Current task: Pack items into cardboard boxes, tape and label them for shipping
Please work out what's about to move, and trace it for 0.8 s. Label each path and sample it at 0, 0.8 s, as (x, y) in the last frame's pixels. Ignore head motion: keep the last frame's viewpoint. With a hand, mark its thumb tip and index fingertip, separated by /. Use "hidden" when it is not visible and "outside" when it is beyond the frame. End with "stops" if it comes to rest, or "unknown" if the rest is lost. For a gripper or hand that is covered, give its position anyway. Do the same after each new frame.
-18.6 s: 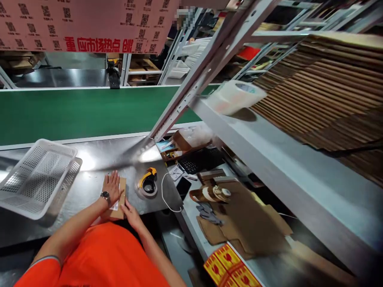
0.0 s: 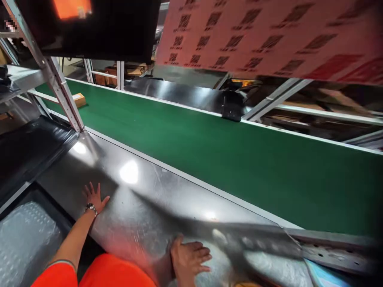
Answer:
right hand: (175, 234)/(193, 231) (181, 237)/(201, 244)

